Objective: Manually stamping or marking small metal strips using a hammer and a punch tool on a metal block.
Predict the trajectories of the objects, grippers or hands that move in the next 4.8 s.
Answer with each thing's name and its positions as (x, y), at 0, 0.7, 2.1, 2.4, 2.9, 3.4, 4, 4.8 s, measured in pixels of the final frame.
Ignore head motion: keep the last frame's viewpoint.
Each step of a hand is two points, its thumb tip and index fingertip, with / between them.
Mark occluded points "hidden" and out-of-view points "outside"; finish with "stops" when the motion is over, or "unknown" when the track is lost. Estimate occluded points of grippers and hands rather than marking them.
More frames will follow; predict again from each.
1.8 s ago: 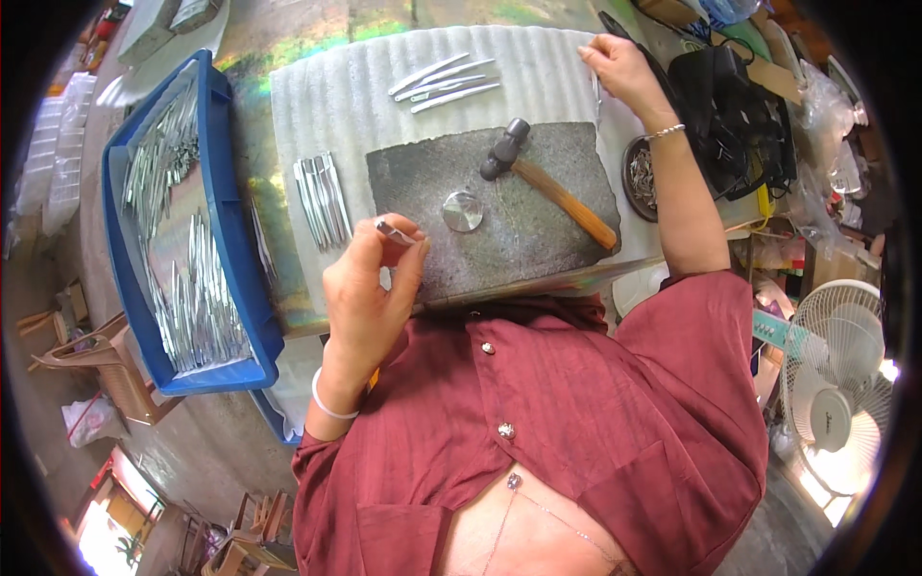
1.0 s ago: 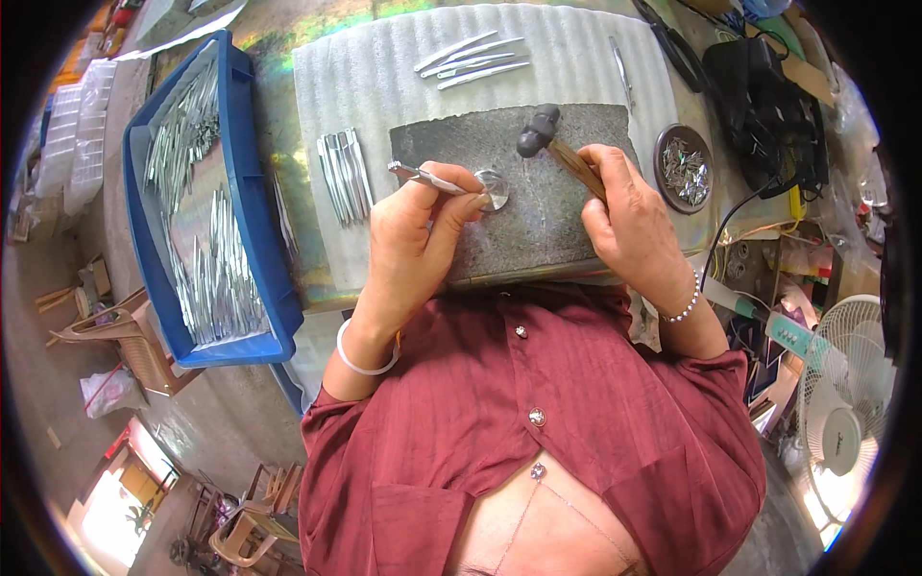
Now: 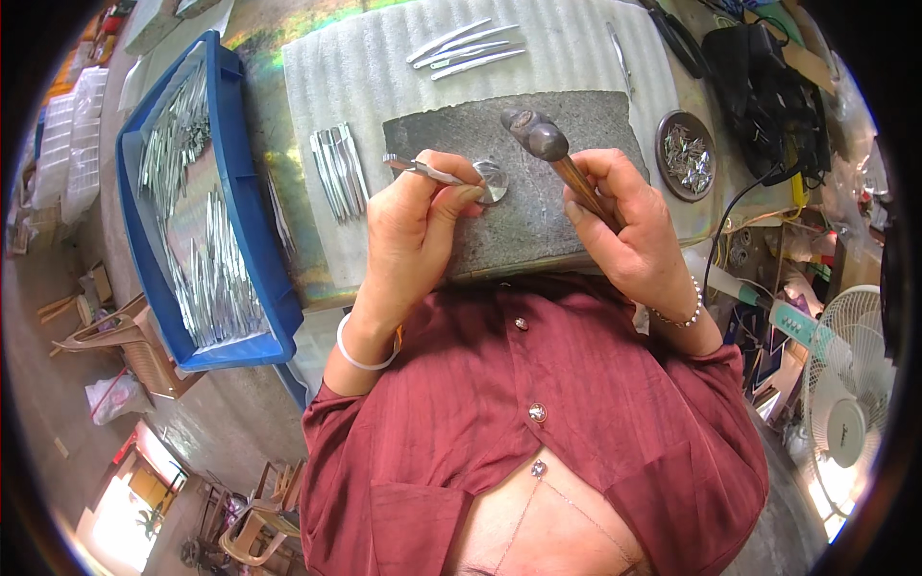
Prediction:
ball-peen hammer with wooden handle: (568, 171) (564, 177) (833, 475) (715, 234) (589, 133) stops
slim silver metal strip: (429, 171) (441, 176) (504, 198) (463, 194) (353, 158) (385, 148) (431, 166) (489, 225)
slim silver metal strip: (619, 58) (619, 58) (619, 58) (619, 58) (619, 58) (621, 59) (647, 77) (513, 210)
left hand: (470, 184)/(471, 180) (469, 184)/(473, 179) (496, 205)/(499, 195) (482, 202)/(487, 194) (372, 165)/(384, 124) (408, 149)/(429, 135) (447, 188)/(460, 149) (490, 237)/(482, 221)
right hand: (576, 210)/(573, 172) (566, 214)/(560, 172) (671, 319)/(660, 271) (682, 253)/(690, 190) (627, 107)/(628, 76) (626, 40)/(628, 20) (640, 80)/(629, 79) (487, 228)/(496, 202)

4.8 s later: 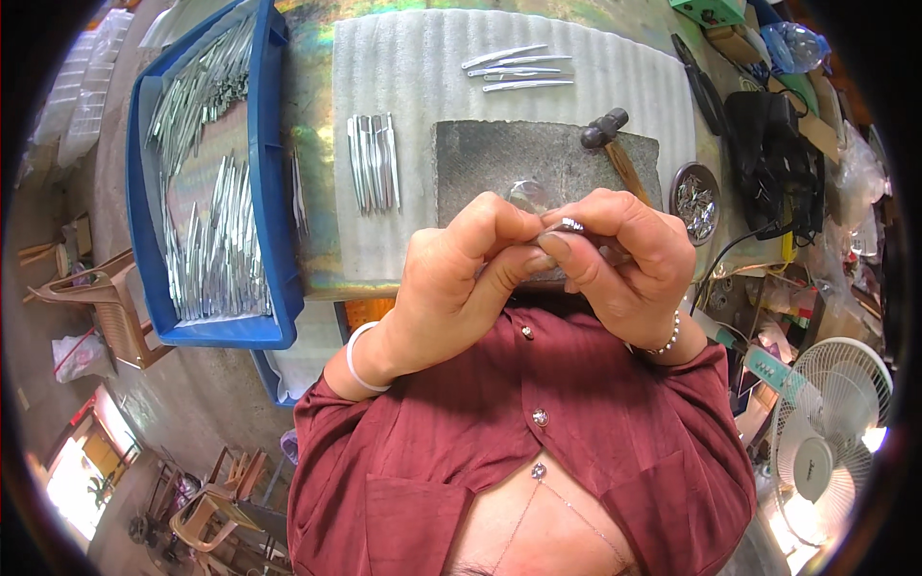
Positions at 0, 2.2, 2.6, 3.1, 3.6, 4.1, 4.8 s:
slim silver metal strip: (539, 240) (504, 212) (506, 259) (505, 259) (522, 229) (526, 233) (518, 251)
slim silver metal strip: (565, 230) (669, 111) stops
left hand: (537, 252)/(534, 236) (461, 196)/(458, 189) (509, 292)/(499, 273) (514, 274)/(509, 263) (523, 247)/(526, 237) (525, 243)/(543, 236) (528, 258)/(518, 247)
right hand: (544, 244)/(557, 221) (562, 232)/(548, 197) (511, 239)/(502, 236) (504, 222)/(501, 227) (517, 193)/(515, 193) (518, 196)/(521, 197) (522, 193)/(507, 203)

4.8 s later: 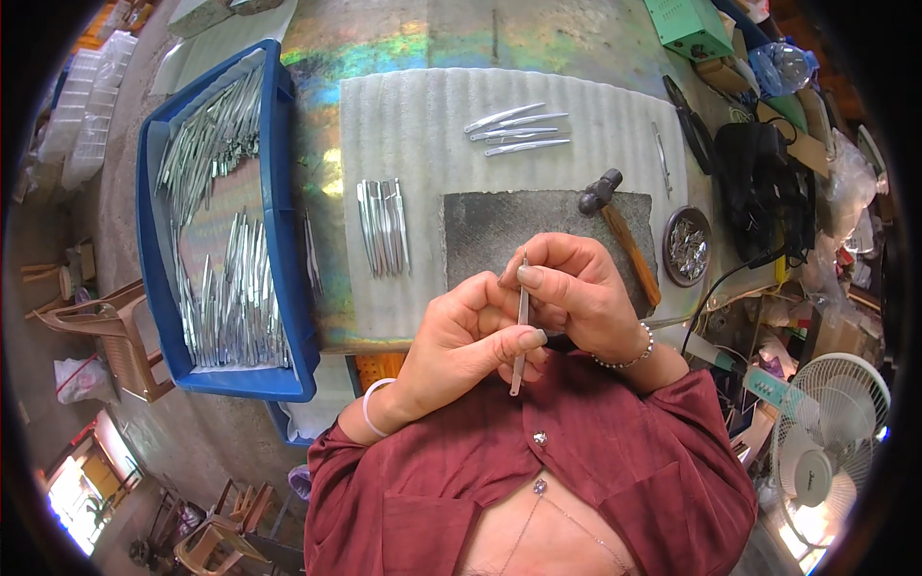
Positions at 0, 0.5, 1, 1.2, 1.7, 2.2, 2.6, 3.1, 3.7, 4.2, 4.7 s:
ball-peen hammer with wooden handle: (622, 235) (622, 235) (622, 235) (620, 232) (635, 254) (722, 242) (696, 235) (693, 227) (710, 234) (729, 243) (727, 243)
slim silver metal strip: (521, 323) (439, 284) (367, 205) hidden hidden hidden hidden hidden hidden hidden hidden
slim silver metal strip: (504, 115) (504, 115) (504, 115) (504, 115) (500, 112) (458, 123) (445, 256) (472, 291) (462, 289) (439, 277) (439, 282)
left hand: (531, 328)/(521, 316) (383, 276)/(399, 259) (381, 194)/(364, 181) (390, 178)/(371, 166) (492, 115)/(481, 109) (419, 137)/(420, 130) (430, 274)/(427, 249) (479, 294)/(481, 278) (481, 290)/(486, 277) (473, 293)/(475, 285) (481, 296)/(485, 284)
right hand: (525, 270)/(511, 279) (501, 319)/(485, 292) (618, 256)/(622, 227) (625, 256)/(633, 217) (636, 276)/(643, 235) (708, 251)/(711, 246) (686, 248)/(695, 246) (687, 235)/(694, 230) (696, 237)/(697, 239) (706, 241)/(709, 240) (709, 241)/(709, 244)

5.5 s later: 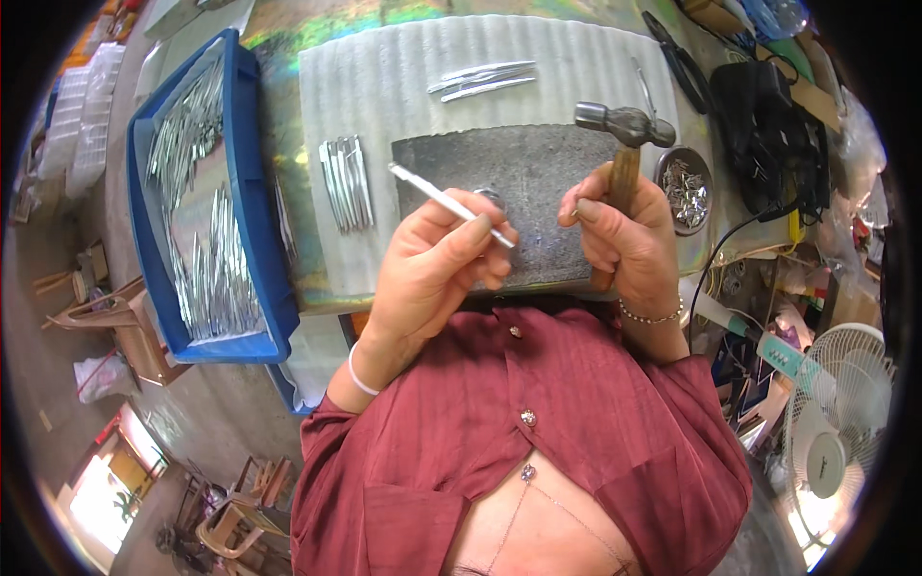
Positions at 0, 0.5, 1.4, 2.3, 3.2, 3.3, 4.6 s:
ball-peen hammer with wooden handle: (622, 180) (528, 192) (580, 183) (566, 203) (562, 199) (563, 199) (559, 255)
slim silver metal strip: (451, 203) (443, 205) (402, 219) (420, 207) (423, 204) (424, 205) (497, 238)
tiny metal pin: (572, 213) (502, 225) (483, 221) hidden hidden hidden (527, 268)
left hand: (471, 220)/(489, 214) (456, 205)/(476, 205) (428, 215)/(439, 206) (466, 215)/(469, 209) (466, 212)/(470, 207) (466, 212)/(470, 207) (480, 239)/(498, 215)
right hand: (586, 201)/(586, 193) (516, 221)/(519, 207) (577, 199)/(564, 180) (533, 225)/(537, 208) (535, 227)/(536, 209) (535, 226)/(536, 208) (520, 282)/(524, 243)

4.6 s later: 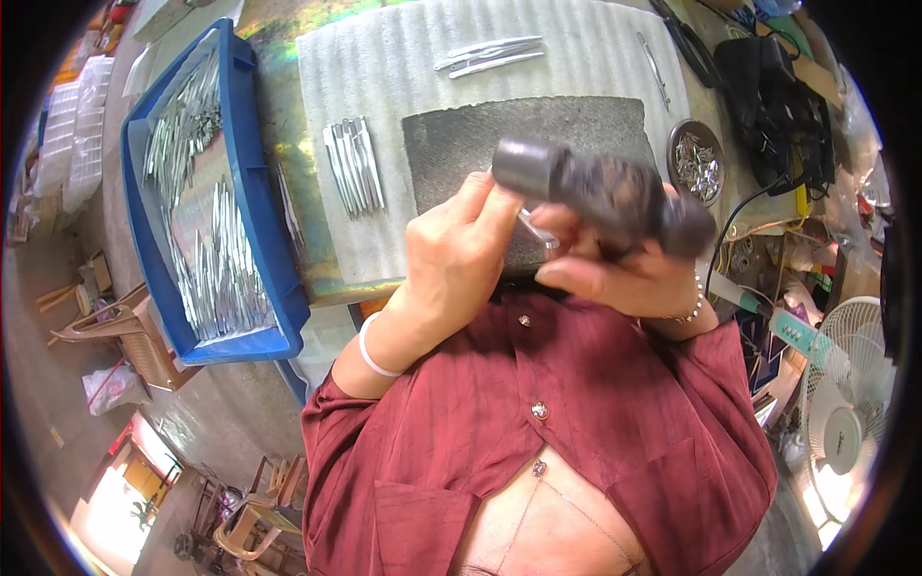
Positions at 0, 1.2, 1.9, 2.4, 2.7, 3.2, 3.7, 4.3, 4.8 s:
ball-peen hammer with wooden handle: (612, 216) (649, 284) (617, 278) hidden (739, 297) (588, 156) (566, 142) stops
slim silver metal strip: (654, 71) (654, 71) (654, 71) (654, 71) (654, 71) (654, 71) (653, 58) (586, 215) (550, 194)
slim silver metal strip: (519, 213) (523, 202) (523, 201) (531, 202) (520, 186) (397, 139) (416, 179) (529, 187) (507, 193)
tiny metal pin: (552, 243) hidden hidden (557, 211) hidden hidden hidden hidden hidden
left hand: (500, 215)/(519, 189) (516, 200)/(513, 192) (510, 199)/(515, 194) (507, 201)/(516, 199) (515, 197)/(507, 197) (428, 147)/(458, 156) (468, 205)/(467, 174) (519, 211)/(529, 178) (497, 220)/(505, 190)
right hand: (551, 256)/(555, 213) (664, 297)/(662, 222) (653, 301)/(648, 241) (734, 433)/(716, 378) (707, 283)/(712, 208) (620, 189)/(610, 139) (654, 62)/(659, 43) (591, 204)/(578, 188) (527, 203)/(531, 179)

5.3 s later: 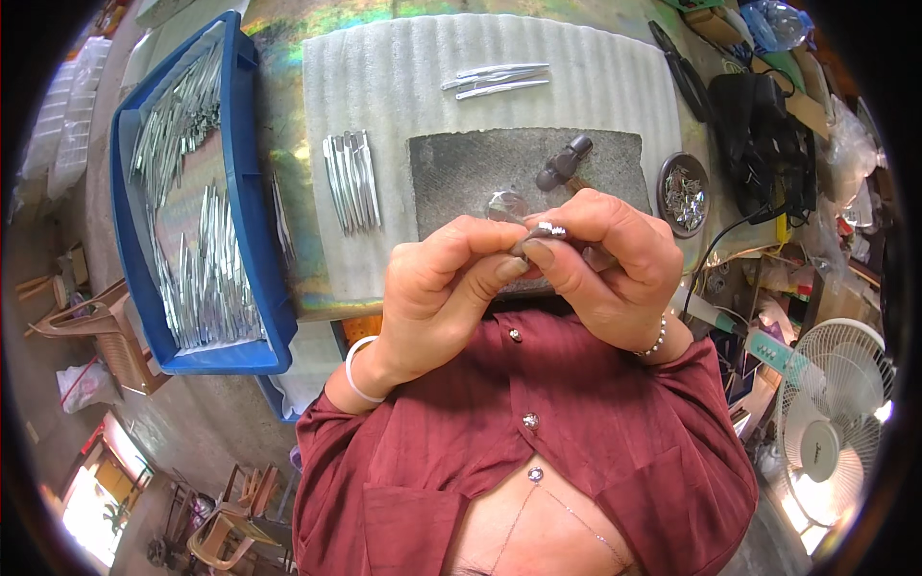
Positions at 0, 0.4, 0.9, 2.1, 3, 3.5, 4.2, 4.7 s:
slim silver metal strip: (552, 233) (516, 287) (527, 300) (631, 97) stops
slim silver metal strip: (530, 240) (509, 288) (518, 296) (446, 229) (488, 285) (482, 256) (491, 267) (338, 253)
left hand: (521, 263)/(527, 239) (520, 265)/(519, 262) (538, 268)/(526, 266) (410, 231)/(403, 213) (490, 300)/(490, 292) (483, 270)/(482, 261) (495, 286)/(490, 276) (318, 244)/(336, 231)
right hand: (530, 248)/(541, 227) (529, 223)/(538, 237) (535, 210)/(539, 229) (632, 96)/(626, 69) (481, 256)/(484, 258) (469, 216)/(466, 226) (477, 237)/(472, 243) (485, 286)/(461, 246)

